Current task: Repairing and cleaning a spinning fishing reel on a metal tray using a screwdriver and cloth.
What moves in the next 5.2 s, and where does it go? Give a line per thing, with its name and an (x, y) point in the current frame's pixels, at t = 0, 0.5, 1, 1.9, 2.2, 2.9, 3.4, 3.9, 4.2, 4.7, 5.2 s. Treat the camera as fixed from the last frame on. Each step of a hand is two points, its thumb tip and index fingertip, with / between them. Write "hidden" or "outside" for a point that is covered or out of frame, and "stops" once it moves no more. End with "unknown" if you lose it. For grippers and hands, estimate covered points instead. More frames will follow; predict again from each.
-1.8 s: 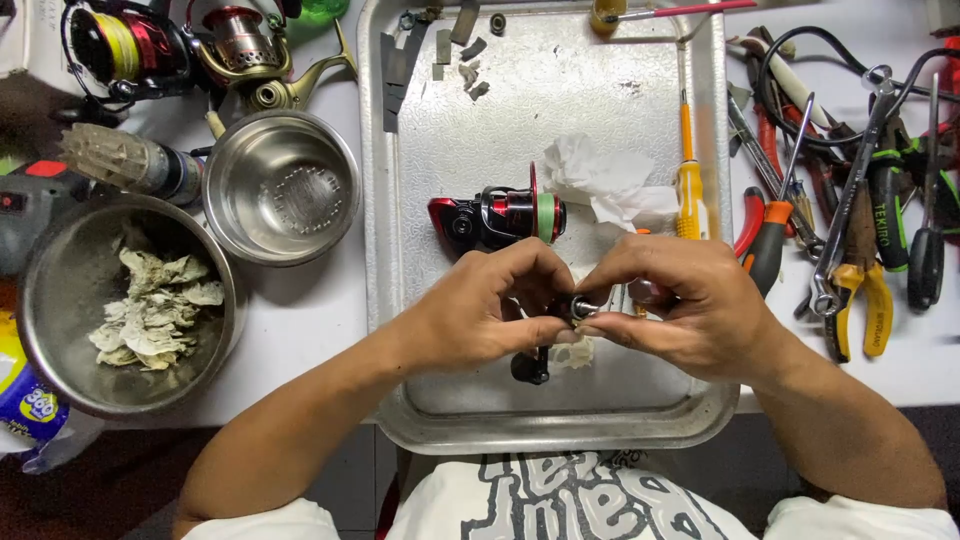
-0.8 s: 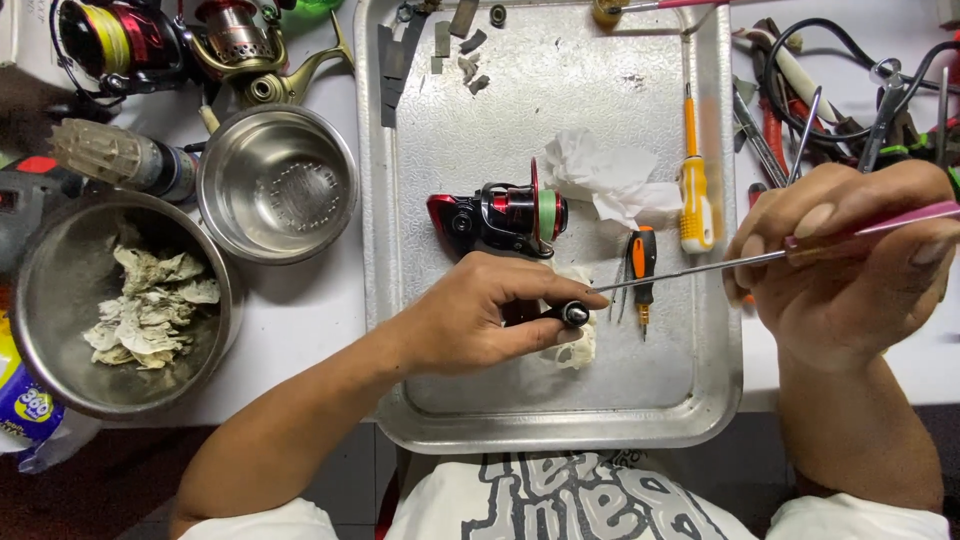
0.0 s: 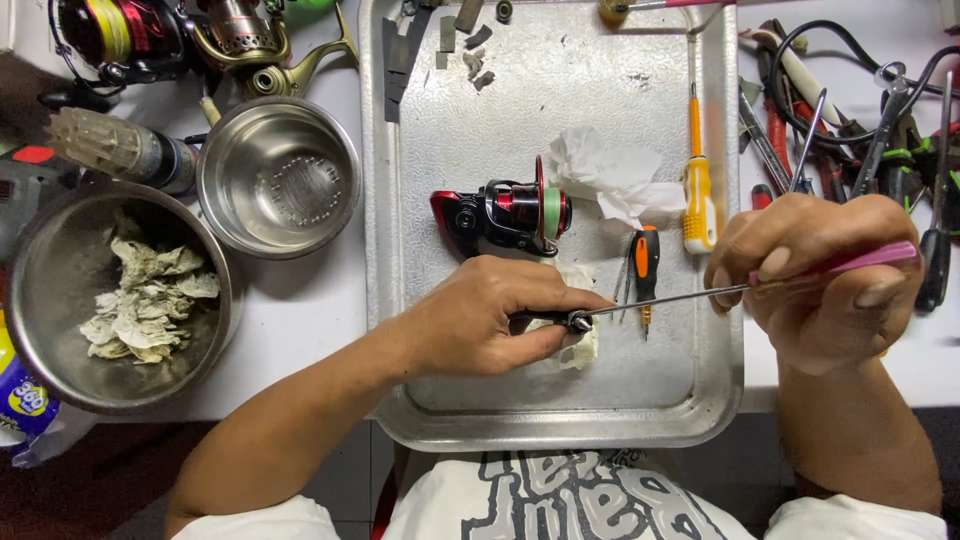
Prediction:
black reel crank handle: (555, 318) (555, 333) (569, 353) (567, 346) (567, 349) (574, 374) (569, 371) (568, 368) (570, 367) (577, 383) (555, 346)
pink-handled screwdriver: (753, 285) (733, 279) (717, 284) (739, 282) (745, 284) (718, 293) (739, 302) (730, 297) (730, 296) (713, 300) (746, 291)
left hand: (564, 334)/(611, 308) (570, 359)/(582, 329) (571, 376)/(593, 349) (576, 371)/(600, 349) (579, 380)/(603, 350) (577, 395)/(614, 377) (574, 398)/(604, 374) (574, 392)/(605, 370) (572, 389)/(611, 371) (568, 405)/(621, 390) (562, 376)/(577, 332)
right hand: (873, 275)/(771, 268) (830, 245)/(760, 268) (798, 243)/(741, 270) (831, 247)/(770, 275) (844, 247)/(777, 272) (798, 249)/(743, 280) (840, 267)/(765, 296) (825, 256)/(756, 290) (827, 260)/(763, 289) (799, 252)/(743, 282) (852, 264)/(776, 282)

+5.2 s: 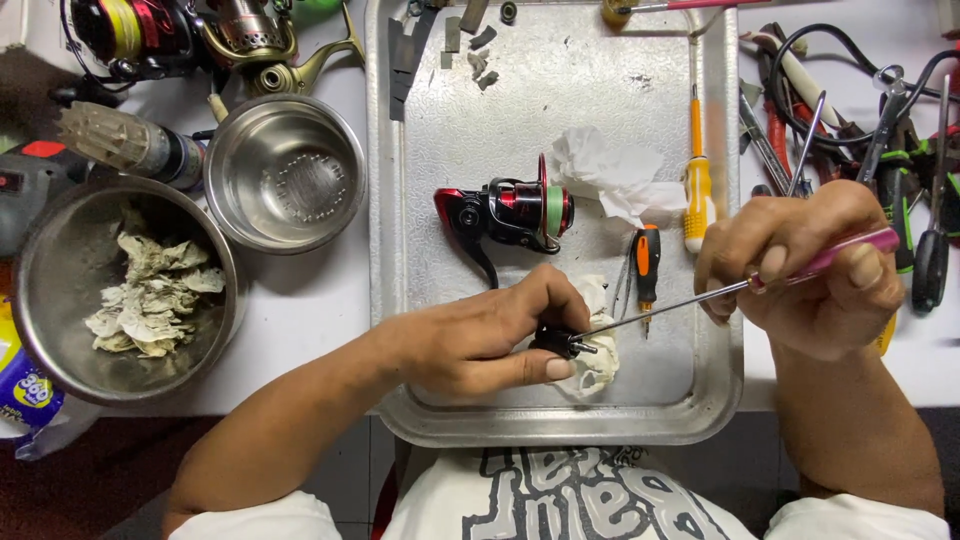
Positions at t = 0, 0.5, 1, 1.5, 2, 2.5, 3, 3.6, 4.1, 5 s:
black reel crank handle: (557, 341) (560, 318) (555, 309) (552, 321) (577, 340) (581, 312) (572, 307) (577, 307) (574, 308) (568, 340)
pink-handled screwdriver: (744, 285) (759, 288) (760, 298) (783, 308) (783, 313) (772, 339) (754, 310) (756, 297) (752, 302) (765, 306)
left hand: (563, 369)/(578, 327) (568, 337)/(570, 306) (555, 323)/(568, 293) (555, 314)/(586, 297) (567, 341)/(593, 313) (567, 340)/(578, 310) (566, 333)/(573, 303) (564, 328)/(573, 301) (565, 330)/(572, 299) (566, 339)/(589, 303)
right hand: (848, 258)/(774, 277) (884, 280)/(779, 281) (890, 318)/(782, 289) (914, 327)/(828, 302) (933, 352)/(834, 293) (880, 389)/(802, 342) (838, 335)/(779, 306) (829, 299)/(782, 295) (823, 320)/(773, 301) (836, 324)/(781, 312)

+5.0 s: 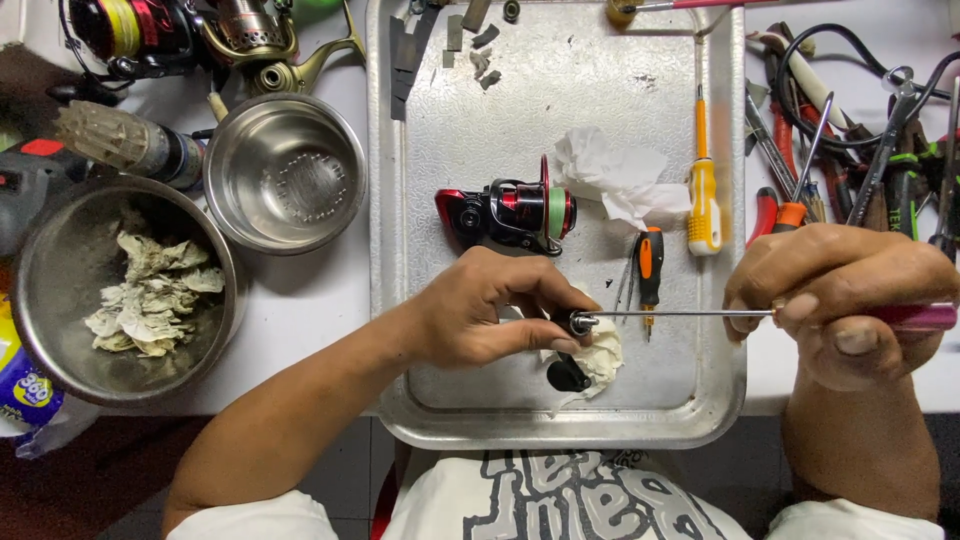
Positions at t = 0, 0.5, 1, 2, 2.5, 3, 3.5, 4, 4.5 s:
black reel crank handle: (570, 345) (554, 348) (556, 338) (536, 342) (534, 333) (524, 357) (564, 335) (547, 303) (553, 336)
pink-handled screwdriver: (771, 314) (760, 289) (770, 292) (763, 286) (770, 313) (761, 308) (757, 312) (757, 316) (744, 308)
left hand: (568, 344)/(592, 307) (556, 321)/(591, 297) (570, 321)/(593, 285) (555, 317)/(601, 302) (566, 313)/(603, 297) (557, 333)/(604, 334) (559, 336)/(613, 332) (561, 317)/(589, 288) (566, 363)/(596, 345)
right hand: (844, 333)/(788, 320) (840, 300)/(779, 291) (844, 299)/(794, 290) (847, 296)/(800, 279) (835, 335)/(802, 316) (834, 319)/(779, 312) (826, 326)/(771, 318) (816, 345)/(786, 320) (805, 310)/(764, 317)

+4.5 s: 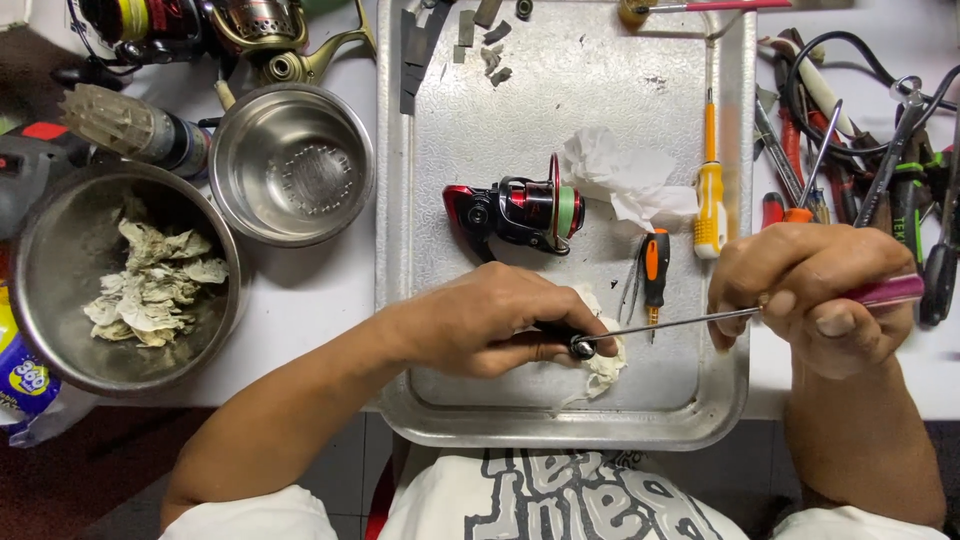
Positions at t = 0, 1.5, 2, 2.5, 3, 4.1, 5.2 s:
black reel crank handle: (561, 334) (568, 340) (567, 345) (572, 354) (572, 355) (571, 342) (573, 321)
pink-handled screwdriver: (754, 310) (755, 309) (734, 289) (745, 300) (731, 295) (741, 287) (740, 274)
left hand: (574, 362)/(605, 345) (574, 362)/(607, 339) (573, 368)/(613, 349) (576, 376)/(616, 360) (575, 376)/(615, 359) (573, 365)/(614, 344) (575, 341)/(605, 308)
right hand: (817, 314)/(774, 320) (832, 307)/(774, 313) (810, 273)/(767, 284) (825, 281)/(783, 292) (802, 273)/(765, 284) (825, 271)/(776, 283) (831, 255)/(790, 260)

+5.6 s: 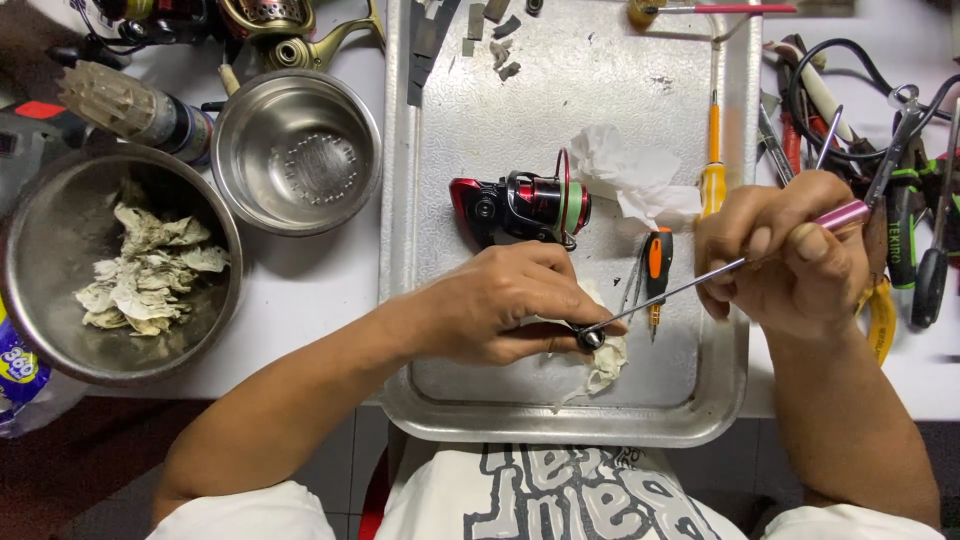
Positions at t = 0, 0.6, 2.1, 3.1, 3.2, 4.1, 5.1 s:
black reel crank handle: (581, 334) (585, 346) (575, 337) (565, 309) (564, 305) (562, 303) (563, 296)
pink-handled screwdriver: (735, 266) (751, 287) (779, 295) (781, 307) (781, 305) (777, 301) (768, 283)
left hand: (584, 351)/(619, 323) (582, 364)/(625, 342) (586, 363)/(616, 336) (586, 338)/(607, 307) (586, 331)/(606, 300) (588, 334)/(603, 298) (589, 324)/(600, 288)
right hand: (805, 236)/(767, 246) (830, 267)/(784, 283) (858, 284)/(804, 301) (852, 319)/(799, 319) (854, 317)/(798, 320) (853, 308)/(806, 299) (832, 287)/(777, 291)

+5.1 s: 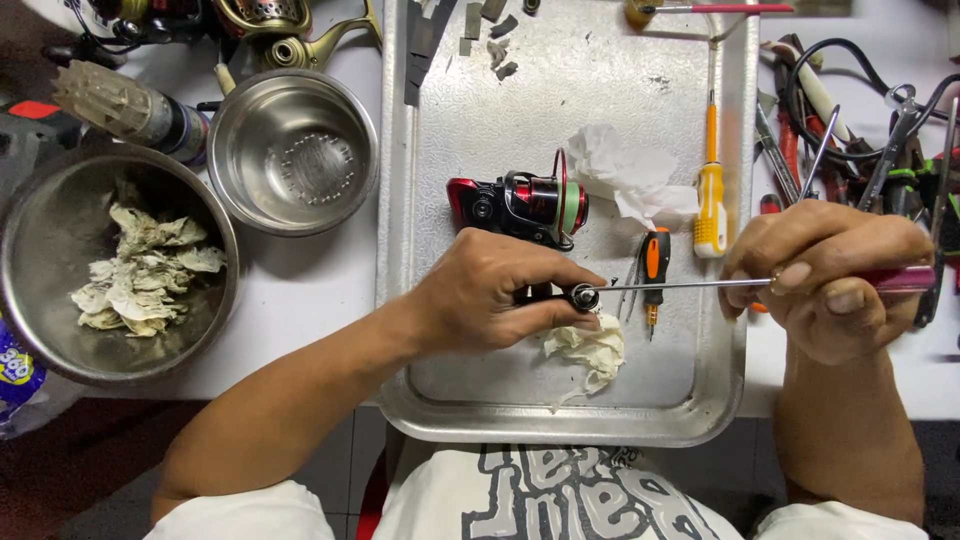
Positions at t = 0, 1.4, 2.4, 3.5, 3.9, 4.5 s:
black reel crank handle: (561, 295) (571, 350) (568, 326) (560, 312) (575, 355) (572, 281)
pink-handled screwdriver: (765, 282) (734, 293) (764, 294) (773, 309) (745, 300) (768, 317)
left hand: (587, 324)/(598, 288) (576, 377)/(607, 355) (584, 361)/(609, 331) (583, 338)/(601, 309) (579, 382)/(615, 362) (595, 312)/(590, 276)
right hand: (829, 286)/(775, 290) (789, 281)/(753, 294) (832, 295)/(782, 298) (850, 324)/(791, 312) (805, 286)/(763, 299) (834, 349)/(806, 321)

